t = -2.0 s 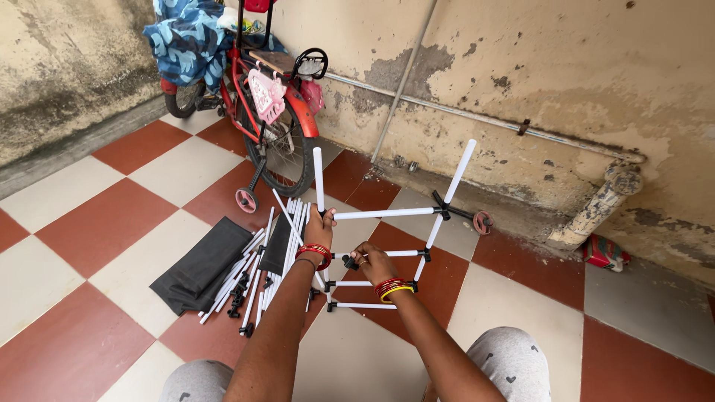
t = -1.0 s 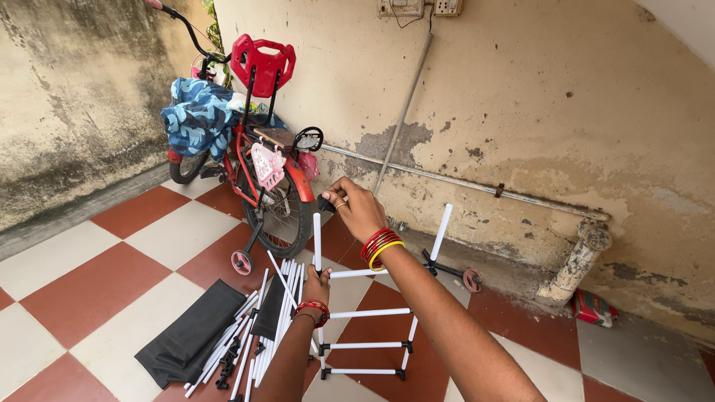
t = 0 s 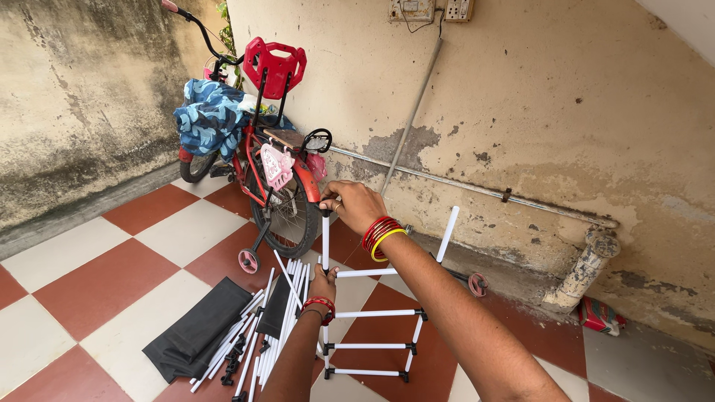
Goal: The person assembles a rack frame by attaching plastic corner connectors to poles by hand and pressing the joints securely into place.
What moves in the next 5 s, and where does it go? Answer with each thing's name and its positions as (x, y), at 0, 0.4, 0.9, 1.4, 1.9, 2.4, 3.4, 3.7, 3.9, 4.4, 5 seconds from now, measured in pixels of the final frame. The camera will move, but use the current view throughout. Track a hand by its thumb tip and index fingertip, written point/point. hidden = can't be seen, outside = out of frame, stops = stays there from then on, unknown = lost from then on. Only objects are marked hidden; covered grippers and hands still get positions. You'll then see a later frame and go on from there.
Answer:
black plastic corner connector: (326, 209) (324, 211) (325, 212) (324, 221) (323, 221) (325, 222) (322, 224) (322, 225) (323, 224) (323, 223) (326, 219)
right hand: (319, 206)/(324, 200) (314, 204)/(329, 197) (324, 214)/(324, 198) (315, 215)/(332, 215) (316, 209)/(324, 204) (315, 204)/(331, 212) (315, 209)/(335, 213) (312, 216)/(332, 203) (316, 213)/(327, 208) (309, 211)/(334, 217) (324, 218)/(318, 208)

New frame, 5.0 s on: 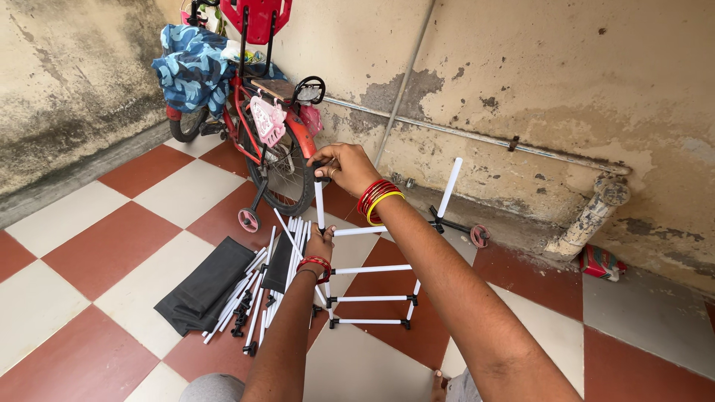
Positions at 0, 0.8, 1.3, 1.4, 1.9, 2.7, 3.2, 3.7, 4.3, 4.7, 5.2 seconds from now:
white pole rack frame: (374, 269) (372, 270) (387, 272) (388, 272) (389, 271) (380, 266) (384, 266) (381, 263) (387, 263) (393, 264) (392, 265)
black plastic corner connector: (320, 173) (317, 177) (319, 179) (320, 178) (324, 173) (323, 164) (339, 162) (358, 160) (402, 149) hidden hidden
left hand: (333, 227)/(325, 233) (333, 226)/(326, 234) (334, 229)/(325, 236) (334, 229)/(324, 235) (319, 277)/(314, 264) (326, 291)/(331, 275) (327, 291)/(334, 273) (314, 291)/(318, 277) (300, 309)/(300, 304) (289, 305)/(291, 301) (280, 304)/(277, 295)
right hand: (317, 173)/(310, 162) (323, 173)/(325, 155) (345, 245)/(338, 224) (348, 248)/(339, 229) (356, 252)/(341, 227) (352, 281)/(339, 246) (349, 297)/(339, 265) (354, 299)/(341, 262) (354, 290)/(348, 262) (352, 288)/(353, 267) (354, 288)/(357, 269)

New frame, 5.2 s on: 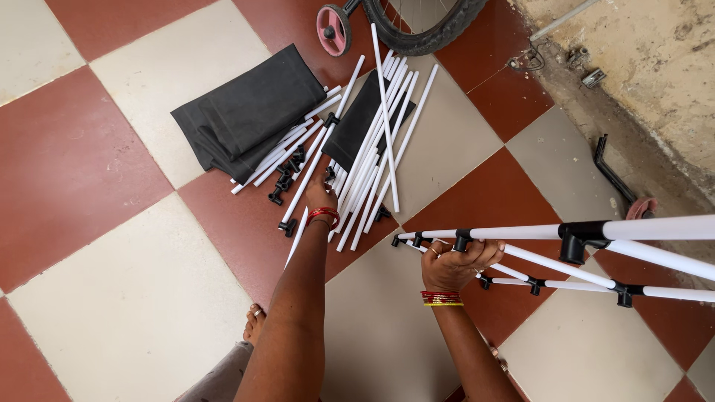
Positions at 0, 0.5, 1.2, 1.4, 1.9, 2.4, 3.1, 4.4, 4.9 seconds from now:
white pole rack frame: (542, 261) (544, 261) (553, 261) (555, 262) (545, 257) (538, 258) (535, 264) (561, 304) (569, 321)
black plastic corner connector: hidden hidden hidden hidden hidden outside (629, 40) (626, 58) (613, 64)
black plastic corner connector: (330, 176) (327, 171) (331, 201) (329, 202) (334, 214) (365, 231) (416, 270) (428, 281) (445, 247)
left hand: (329, 188)/(329, 175) (334, 190)/(328, 167) (338, 208)/(331, 202) (333, 211)/(326, 203) (340, 219)/(332, 214) (367, 235)/(361, 223) (408, 276)/(406, 250) (524, 230)/(496, 202) (531, 213)/(521, 205)
right hand: (449, 243)/(483, 236) (446, 242)/(487, 241) (452, 246)/(487, 237) (452, 246)/(488, 237) (452, 254)/(483, 231) (436, 275)/(474, 229) (427, 259)/(445, 254) (432, 264)/(422, 267) (456, 252)/(434, 248)

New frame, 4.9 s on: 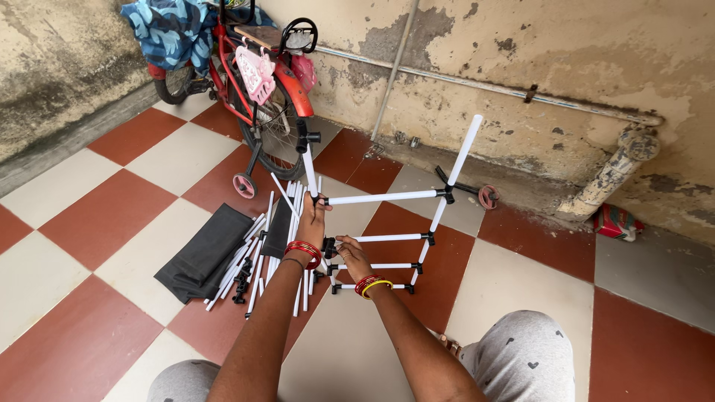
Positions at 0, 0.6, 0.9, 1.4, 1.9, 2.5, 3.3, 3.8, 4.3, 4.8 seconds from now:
black plastic corner connector: (330, 246) (374, 211) (390, 171) (444, 106) (469, 100) (468, 103) (468, 108) (458, 115) (457, 111) (465, 115)
right hand: (340, 247)/(332, 253) (386, 207)/(377, 221) (404, 170)/(393, 187) (459, 100)/(449, 122) (486, 93)/(475, 113) (483, 93)/(478, 116) (463, 93)/(474, 89) (453, 97)/(471, 102) (455, 97)/(479, 100) (459, 102)/(475, 102)

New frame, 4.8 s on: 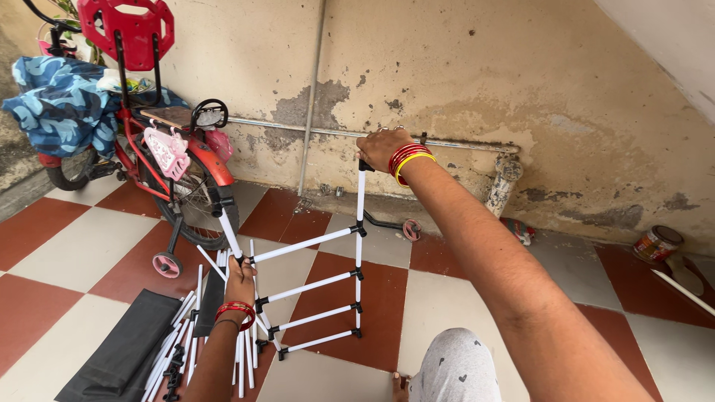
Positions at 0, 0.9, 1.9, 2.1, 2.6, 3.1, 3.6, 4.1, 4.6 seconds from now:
white pole rack frame: (309, 286) (309, 287) (307, 286) (307, 286) (307, 286) (306, 287) (306, 285) (299, 289) (326, 278)
right hand: (356, 154)/(370, 152) (366, 154)/(373, 150) (363, 140)/(366, 140) (361, 162)/(351, 155) (356, 159)/(359, 156) (352, 157)/(361, 154) (342, 164)/(345, 148) (284, 237)/(282, 222) (277, 262)/(267, 252)

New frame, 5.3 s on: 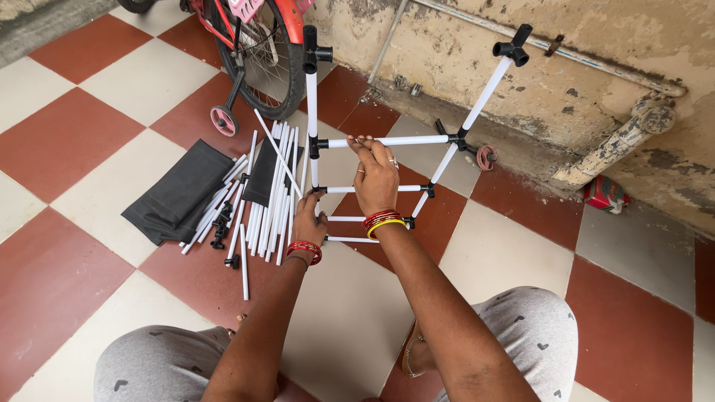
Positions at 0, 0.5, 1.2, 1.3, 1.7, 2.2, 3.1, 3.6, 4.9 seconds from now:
white pole rack frame: (351, 190) (391, 184) (375, 182) (377, 182) (383, 181) (384, 175) (382, 174) (380, 172) (378, 188)
black plastic corner connector: (313, 53) (323, 49) (355, 49) (361, 50) (394, 47) hidden hidden hidden (338, 47)
black plastic corner connector: (513, 47) (516, 45) hidden hidden hidden hidden hidden hidden (530, 44)
short white pole: hidden hidden hidden hidden hidden hidden (275, 214) (292, 224) (328, 220)
left hand: (320, 213)/(322, 193) (313, 218)/(322, 187) (311, 228)/(321, 188) (309, 228)/(317, 192) (301, 238)/(300, 234) (286, 261)/(285, 259) (289, 264)/(280, 262) (287, 272)/(286, 274) (312, 273)/(314, 271)
right hand: (364, 163)/(351, 141) (359, 174)/(357, 135) (343, 213)/(330, 180) (345, 212)/(330, 180) (348, 210)/(336, 179) (350, 201)/(340, 174) (346, 202)/(340, 176) (342, 206)/(336, 175) (303, 221)/(329, 188)

